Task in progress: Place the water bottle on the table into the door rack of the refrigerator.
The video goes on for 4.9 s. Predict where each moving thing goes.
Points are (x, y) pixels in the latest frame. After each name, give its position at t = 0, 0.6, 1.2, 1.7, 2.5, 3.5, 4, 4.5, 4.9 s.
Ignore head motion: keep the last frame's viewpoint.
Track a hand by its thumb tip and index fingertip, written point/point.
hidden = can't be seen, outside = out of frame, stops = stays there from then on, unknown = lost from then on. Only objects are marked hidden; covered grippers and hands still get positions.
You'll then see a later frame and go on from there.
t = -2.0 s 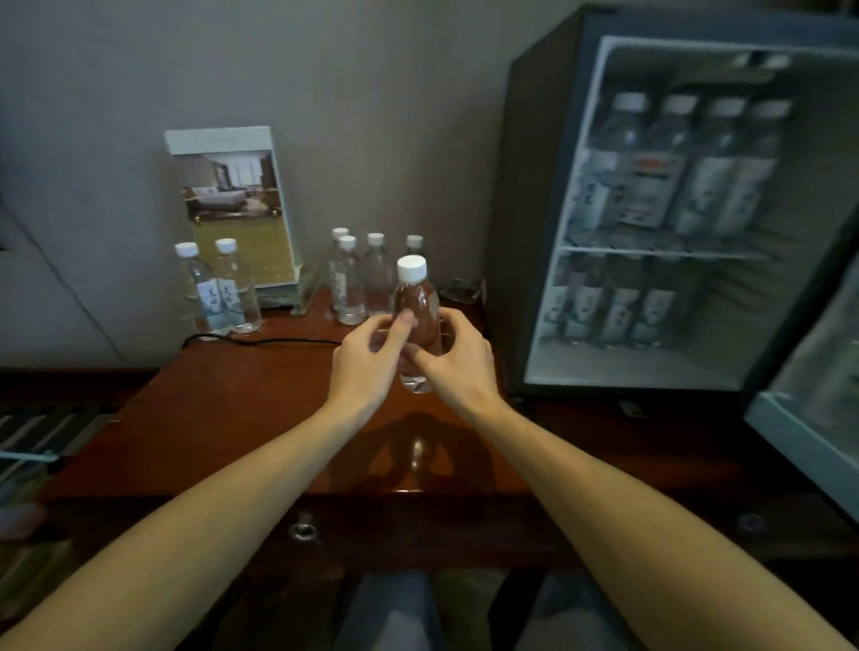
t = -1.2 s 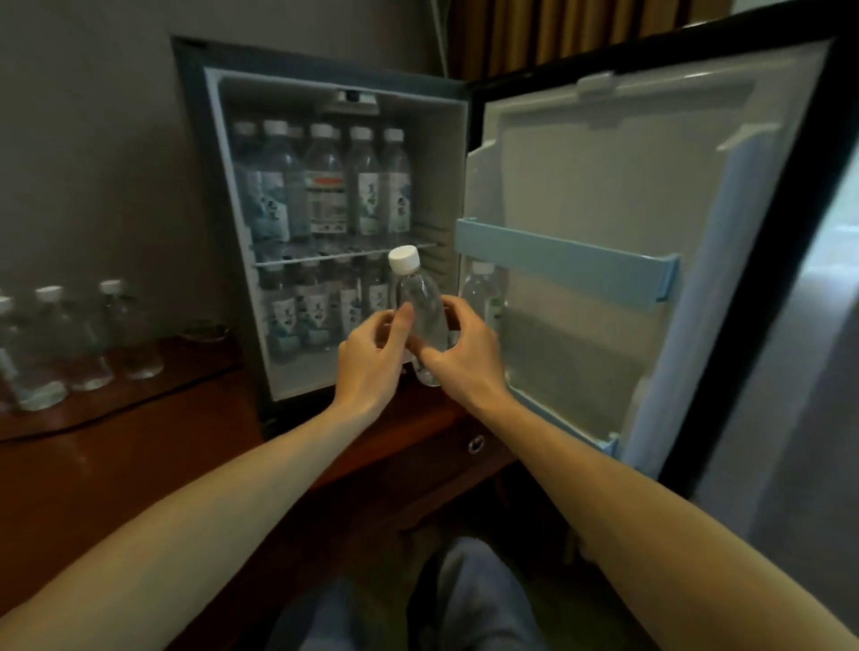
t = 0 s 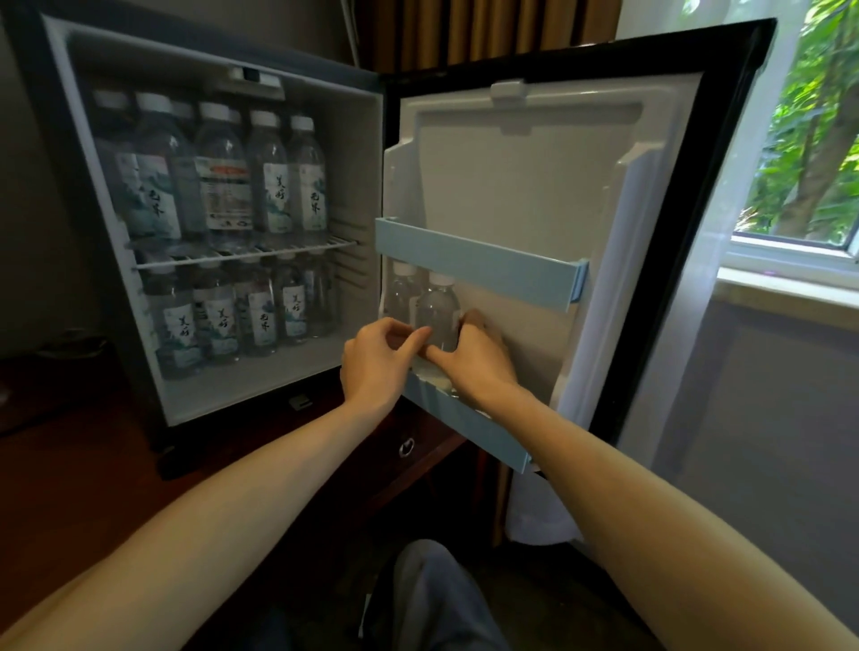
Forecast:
clear water bottle with white cap: outside outside outside outside outside (213, 341) (419, 319) (469, 344) (475, 345)
left hand: (429, 324)/(417, 334) (270, 357)/(268, 368) outside outside outside (213, 355)/(213, 343) (415, 343)/(421, 336) (461, 366)/(455, 349) (465, 353)/(450, 348)
right hand: (424, 345)/(459, 332) (269, 355)/(287, 348) outside outside outside (195, 366)/(232, 310) (413, 353)/(431, 302) (461, 376)/(480, 341) (464, 371)/(485, 349)

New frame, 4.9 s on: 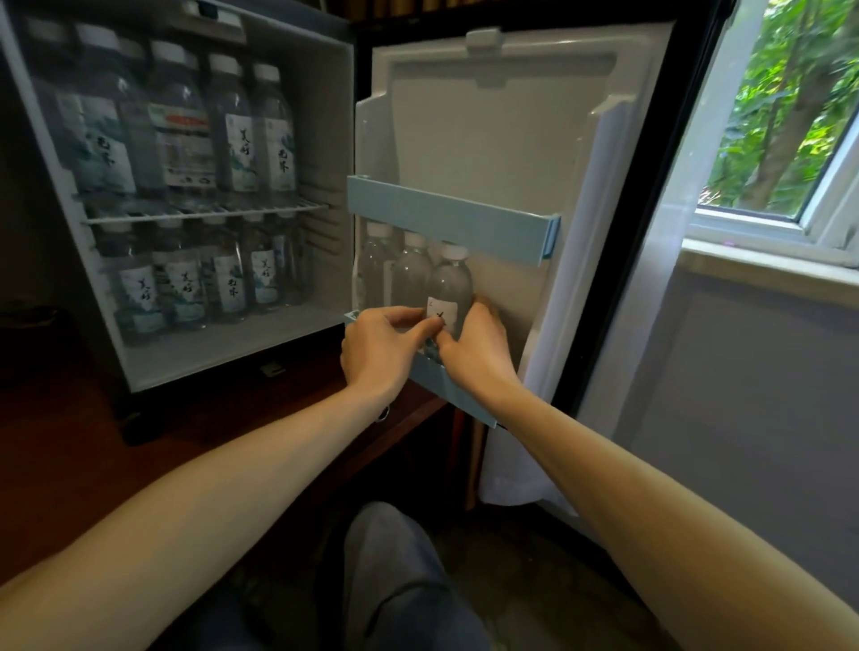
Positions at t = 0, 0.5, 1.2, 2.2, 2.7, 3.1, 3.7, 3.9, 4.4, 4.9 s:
clear water bottle with white cap: outside outside outside outside outside outside (36, 284) (185, 274) (413, 273) (468, 291)
left hand: (438, 312)/(424, 308) (393, 310)/(392, 316) outside outside outside outside (52, 324)/(21, 292) (197, 311)/(171, 286) (403, 315)/(389, 283) (462, 326)/(454, 301)
right hand: (437, 330)/(459, 309) (423, 322)/(435, 288) outside outside outside outside (37, 339)/(86, 299) (175, 318)/(217, 292) (399, 322)/(432, 291) (464, 334)/(493, 297)

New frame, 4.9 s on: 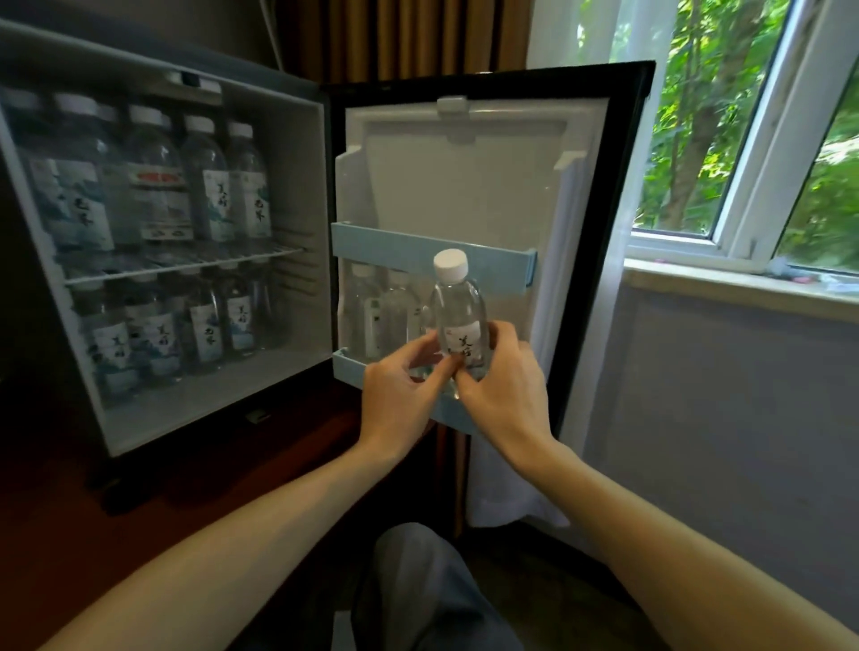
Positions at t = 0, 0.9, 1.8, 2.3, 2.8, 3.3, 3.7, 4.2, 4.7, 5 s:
clear water bottle with white cap: (459, 323) (480, 347) stops
clear water bottle with white cap: outside outside outside outside outside outside outside (58, 236) (308, 126) (371, 112)
left hand: (454, 356)/(444, 333) (466, 377)/(460, 361) (140, 420)/(136, 416) outside outside outside outside (69, 259)/(58, 233) (314, 151)/(292, 129) (373, 135)/(359, 120)
right hand: (457, 363)/(479, 327) (471, 376)/(499, 326) (154, 398)/(146, 395) outside outside outside outside (38, 282)/(73, 230) (289, 168)/(316, 125) (350, 154)/(378, 112)

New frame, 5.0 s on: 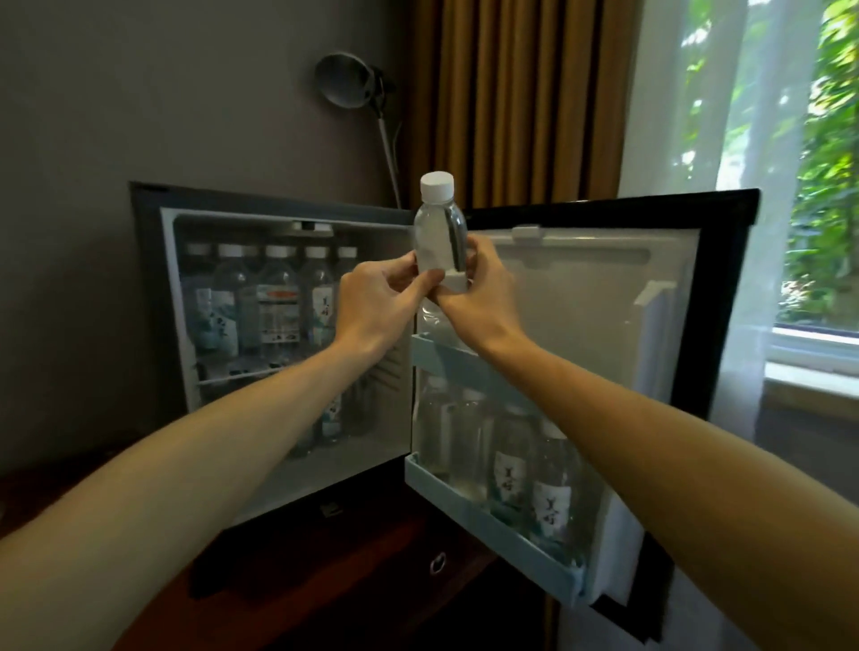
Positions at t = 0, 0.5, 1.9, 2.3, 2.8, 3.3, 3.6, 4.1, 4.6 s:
clear water bottle with white cap: (440, 248) (457, 281) (448, 287) stops
clear water bottle with white cap: outside outside outside outside outside outside outside outside (185, 344)
left hand: (440, 269)/(432, 253) (451, 296)/(437, 289) (185, 352)/(186, 350) outside outside outside outside outside (213, 340)/(175, 335)
right hand: (422, 282)/(450, 244) (433, 313)/(467, 297) (208, 357)/(210, 320) outside outside outside outside outside/(2, 425) (171, 386)/(227, 351)

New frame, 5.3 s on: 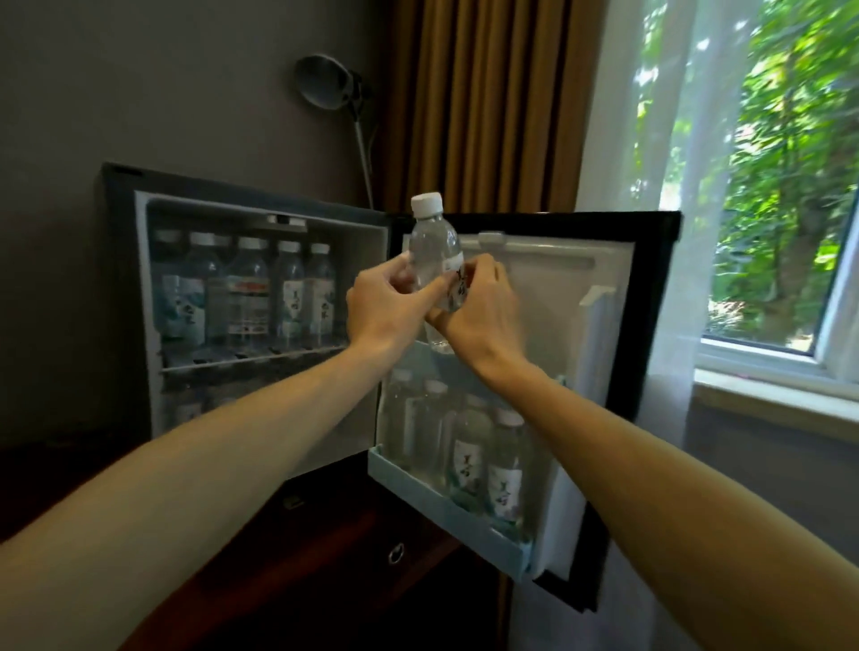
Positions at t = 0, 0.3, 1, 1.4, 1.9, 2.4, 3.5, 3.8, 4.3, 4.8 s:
clear water bottle with white cap: (436, 273) (453, 273) (449, 290) (439, 294) stops
clear water bottle with white cap: outside outside outside outside outside outside outside outside (238, 248) (428, 253)
left hand: (456, 272)/(438, 261) (473, 269)/(453, 257) (452, 303)/(424, 297) (270, 298)/(287, 324) outside outside outside outside (236, 270)/(228, 260) (423, 276)/(420, 260)
right hand: (417, 301)/(457, 276) (435, 299)/(471, 275) (434, 318)/(481, 285) (285, 320)/(304, 320) outside outside outside outside (208, 274)/(265, 233) (405, 280)/(448, 244)

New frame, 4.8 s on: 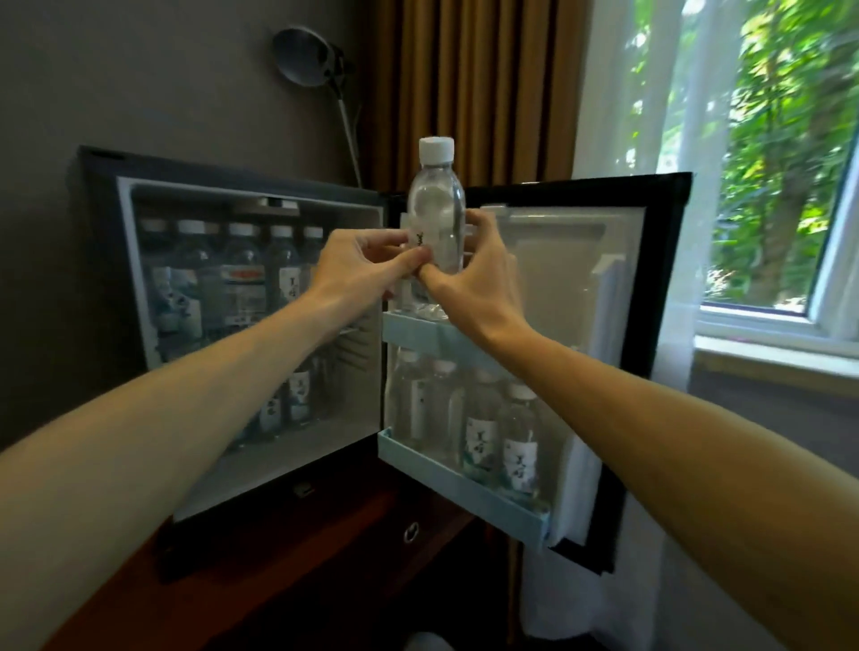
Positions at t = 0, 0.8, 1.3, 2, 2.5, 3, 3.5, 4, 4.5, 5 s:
clear water bottle with white cap: (435, 226) (492, 272) stops
clear water bottle with white cap: outside outside outside outside outside outside outside outside (135, 267) (379, 225)
left hand: (429, 251)/(425, 234) (484, 291)/(469, 277) (412, 266)/(417, 292) outside outside outside outside outside (143, 296)/(129, 278) (382, 245)/(368, 234)
right hand: (411, 256)/(453, 216) (477, 305)/(516, 278) (428, 274)/(438, 247) outside outside outside outside outside (113, 317)/(171, 297) (353, 271)/(388, 246)

